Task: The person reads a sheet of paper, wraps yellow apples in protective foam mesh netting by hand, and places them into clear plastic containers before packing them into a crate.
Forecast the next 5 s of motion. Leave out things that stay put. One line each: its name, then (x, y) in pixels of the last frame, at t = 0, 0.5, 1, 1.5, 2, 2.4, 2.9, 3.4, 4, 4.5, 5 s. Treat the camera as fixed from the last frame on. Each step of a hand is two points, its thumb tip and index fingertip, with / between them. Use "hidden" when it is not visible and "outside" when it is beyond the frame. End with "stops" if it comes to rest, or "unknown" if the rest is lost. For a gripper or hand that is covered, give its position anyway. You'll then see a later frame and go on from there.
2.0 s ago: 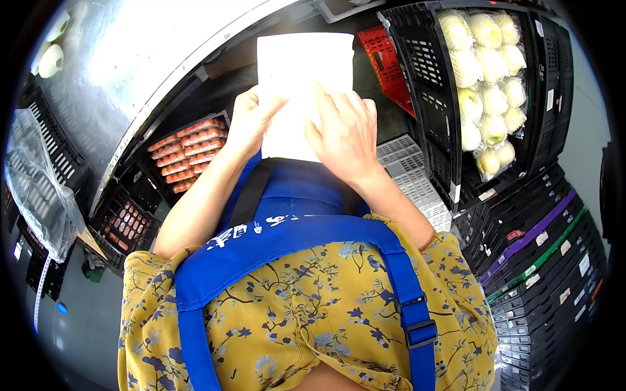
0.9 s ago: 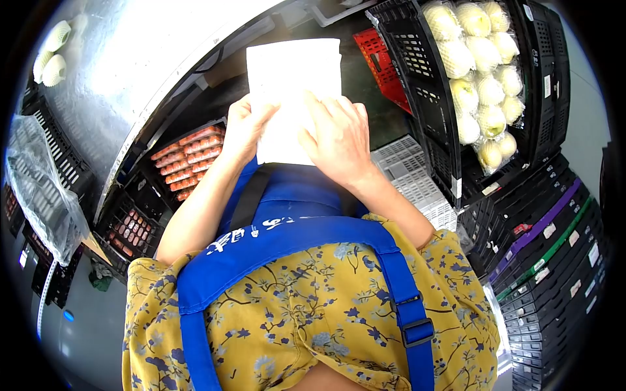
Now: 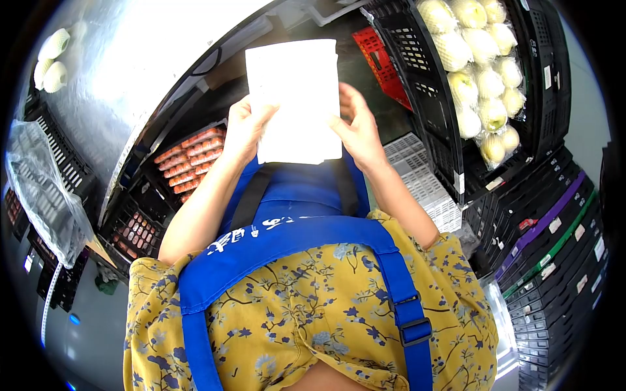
white paper sheets: (294, 101) (298, 98) (322, 65) hidden hidden hidden hidden hidden hidden hidden hidden
left hand: (276, 105)/(280, 100) (278, 98)/(281, 90) (150, 70)/(136, 53) (157, 102)/(132, 84) (150, 106)/(128, 89) (145, 103)/(126, 87) (141, 101)/(125, 86) (143, 101)/(127, 87) (144, 97)/(130, 84) unknown
right hand: (322, 114)/(337, 85) (322, 109)/(315, 99) (335, 75)/(335, 73) (322, 34)/(329, 24) (289, 63)/(298, 46) outside unknown

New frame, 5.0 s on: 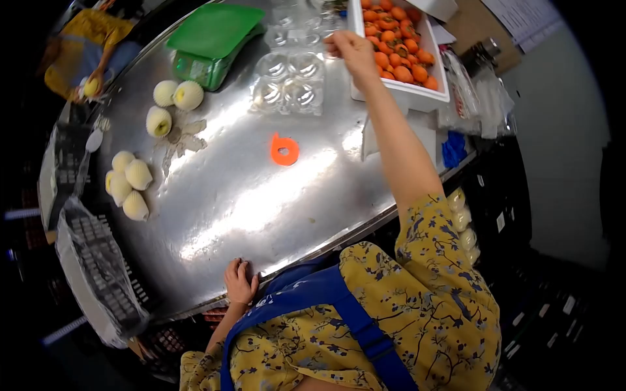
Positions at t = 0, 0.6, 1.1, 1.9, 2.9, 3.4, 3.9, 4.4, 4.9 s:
clear plastic clamshell container: (298, 24) (244, 182) (233, 191) (228, 192) stops
yellow apple: (120, 187) (120, 187) (119, 185) (168, 219) (184, 252) (185, 246) (183, 242) (191, 256) (204, 264)
white foam net sleeve: (120, 187) (120, 187) (119, 185) (164, 217) (203, 270) (198, 265) (191, 256) (205, 249) (212, 243)
left hand: (255, 275)/(245, 263) (235, 276)/(223, 265) (122, 187)/(106, 185) (177, 238)/(140, 219) (155, 256)/(184, 230) (161, 254)/(179, 229) (157, 247)/(183, 226) (169, 260)/(191, 237) (189, 270)/(199, 242)
right hand: (334, 36)/(326, 41) (270, 244)/(264, 240) (211, 241)/(200, 229) (164, 218)/(163, 202) (189, 262)/(161, 243) (188, 256)/(177, 226) (190, 259)/(175, 226) (195, 216)/(198, 212) (213, 234)/(211, 230)

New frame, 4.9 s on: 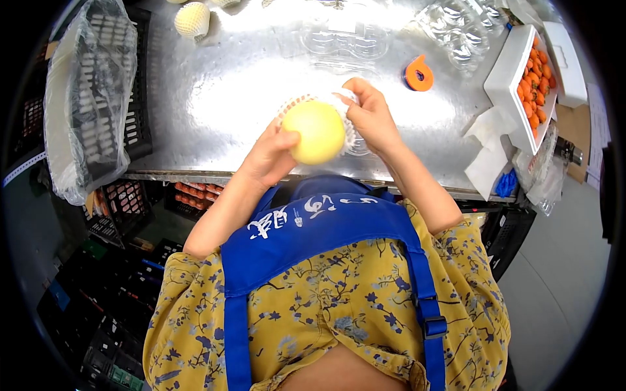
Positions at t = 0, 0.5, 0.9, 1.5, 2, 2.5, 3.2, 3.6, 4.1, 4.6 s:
yellow apple: (313, 132) (313, 145) (333, 92) (313, 87) (325, 87) stops
yellow apple: (193, 20) (193, 20) (193, 20) (193, 20) (244, 22) (282, 75) (333, 88) (343, 101) (284, 81) (300, 114)
white foam net sleeve: (337, 112) (316, 149) (333, 92) (313, 87) (325, 87) stops
white foam net sleeve: (193, 20) (193, 20) (193, 20) (193, 20) (245, 26) (313, 76) (286, 94) (306, 61) (319, 107) (337, 128)
left hand: (298, 129)/(312, 98) (312, 145)/(311, 118) (297, 126)/(280, 98) (229, 43)/(204, 32) (261, 42)/(223, 1) (284, 70)/(276, 51) (252, 69)/(320, 66) (326, 108)/(331, 66) (235, 62)/(295, 58) (255, 105)/(303, 84)
right hand: (337, 102)/(335, 95) (321, 172)/(312, 120) (319, 110)/(340, 68) (304, 101)/(313, 60) (305, 48)/(306, 35) (335, 64)/(324, 55) (337, 133)/(347, 54) (376, 70)/(326, 85) (334, 110)/(349, 66) (336, 112)/(335, 57)

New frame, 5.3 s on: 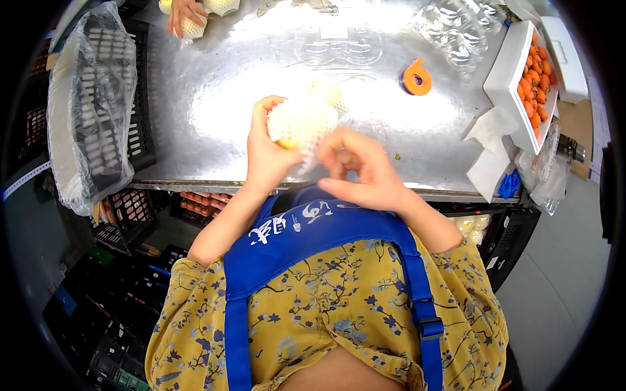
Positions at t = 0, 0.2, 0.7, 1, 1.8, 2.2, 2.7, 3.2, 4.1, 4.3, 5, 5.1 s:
yellow apple: (301, 125) (307, 134) (374, 95) (362, 93) (367, 96) stops
yellow apple: (168, 5) (168, 5) (168, 5) (168, 5) outside (255, 32) (282, 90) (277, 124) (338, 105) (334, 115) (270, 116) (268, 118)
white foam net sleeve: (305, 129) (311, 141) (373, 98) (362, 93) (367, 96) stops
white foam net sleeve: (176, 4) (176, 4) (176, 4) (176, 4) (175, 1) (266, 28) (289, 78) (332, 110) (283, 91) (285, 86) (306, 135) (304, 136)
left hand: (306, 143)/(283, 102) (312, 150)/(300, 111) (327, 135)/(322, 92) (318, 140)/(322, 100) (182, 2)/outside (264, 52)/(232, 5) (280, 100)/(273, 72) (233, 132)/(287, 88) (257, 76)/(294, 65) (284, 95)/(304, 75) (212, 107)/(273, 85) (215, 108)/(274, 87)
right hand: (327, 184)/(327, 154) (326, 170)/(314, 119) (359, 106)/(387, 82) (347, 99)/(383, 81) (369, 65)/(394, 36) (270, 60)/(289, 21) (305, 96)/(310, 63) (345, 80)/(322, 83) (386, 88)/(326, 78) (364, 71)/(310, 89) (313, 95)/(284, 102) (313, 96)/(285, 102)

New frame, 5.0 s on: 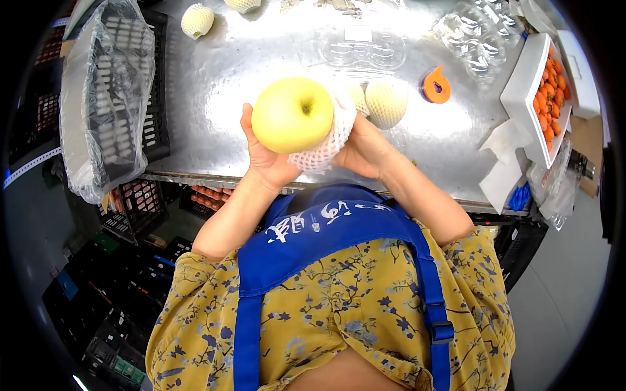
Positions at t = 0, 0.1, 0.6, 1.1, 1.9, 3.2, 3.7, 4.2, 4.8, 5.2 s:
yellow apple: (292, 115) (290, 117) (317, 129) (342, 158) (346, 140) (340, 137) hidden hidden hidden hidden
yellow apple: (198, 21) (198, 21) (198, 21) (198, 21) (198, 21) (324, 110) (319, 128) (314, 125) (318, 130) (341, 124)
white foam net sleeve: (328, 137) (325, 138) (355, 133) (342, 157) (346, 140) (340, 137) hidden hidden hidden hidden
white foam net sleeve: (198, 21) (198, 21) (198, 21) (198, 21) (198, 21) (320, 112) (364, 139) (359, 135) (350, 154) (295, 99)
left hand: (234, 103)/(297, 84) (237, 104)/(298, 87) (294, 109)/(317, 101) (342, 177)/(316, 135) (344, 162)/(361, 132) (327, 139)/(304, 65) (314, 140)/(317, 95) (269, 100)/(330, 99) (288, 98)/(341, 100) (304, 105)/(334, 88)
right hand: (337, 97)/(306, 103) (337, 98)/(308, 103) (354, 106)/(356, 103) (340, 185)/(364, 127) (362, 176)/(360, 160) (337, 84)/(335, 79) (372, 107)/(357, 103) (366, 143)/(378, 105) (337, 161)/(352, 132) (350, 160)/(375, 125)

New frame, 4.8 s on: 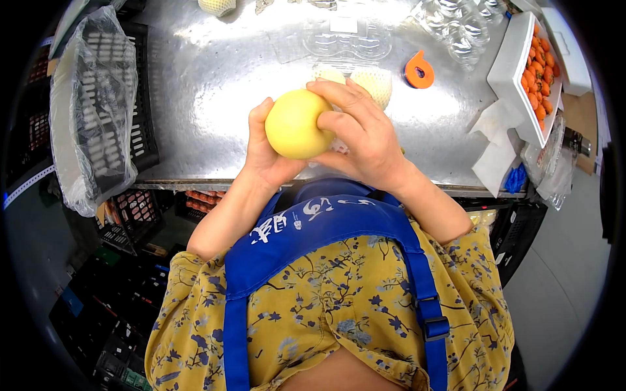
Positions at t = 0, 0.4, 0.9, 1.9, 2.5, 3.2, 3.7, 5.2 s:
clear plastic clamshell container: (345, 65) (345, 65) (345, 65) (345, 65) (345, 65) (345, 65) (345, 65) (350, 114)
yellow apple: (299, 124) (321, 117) (308, 119) (330, 123) (343, 119) (318, 133) (345, 134) (368, 134)
white foam net sleeve: (335, 147) (274, 96) (306, 82) (284, 108) (303, 99) (359, 139) (348, 142) (368, 134)
left hand: (260, 94)/(315, 91) (271, 99)/(305, 80) (272, 128)/(313, 85) (288, 92)/(311, 86) (334, 137)/(323, 85) (284, 127)/(327, 106) (353, 167)/(342, 110) (331, 119)/(353, 72)
right hand: (315, 153)/(325, 122) (327, 151)/(347, 112) (321, 156)/(345, 114) (334, 163)/(355, 110) (378, 90)/(333, 100) (350, 104)/(327, 99) (383, 144)/(363, 117) (406, 126)/(379, 133)

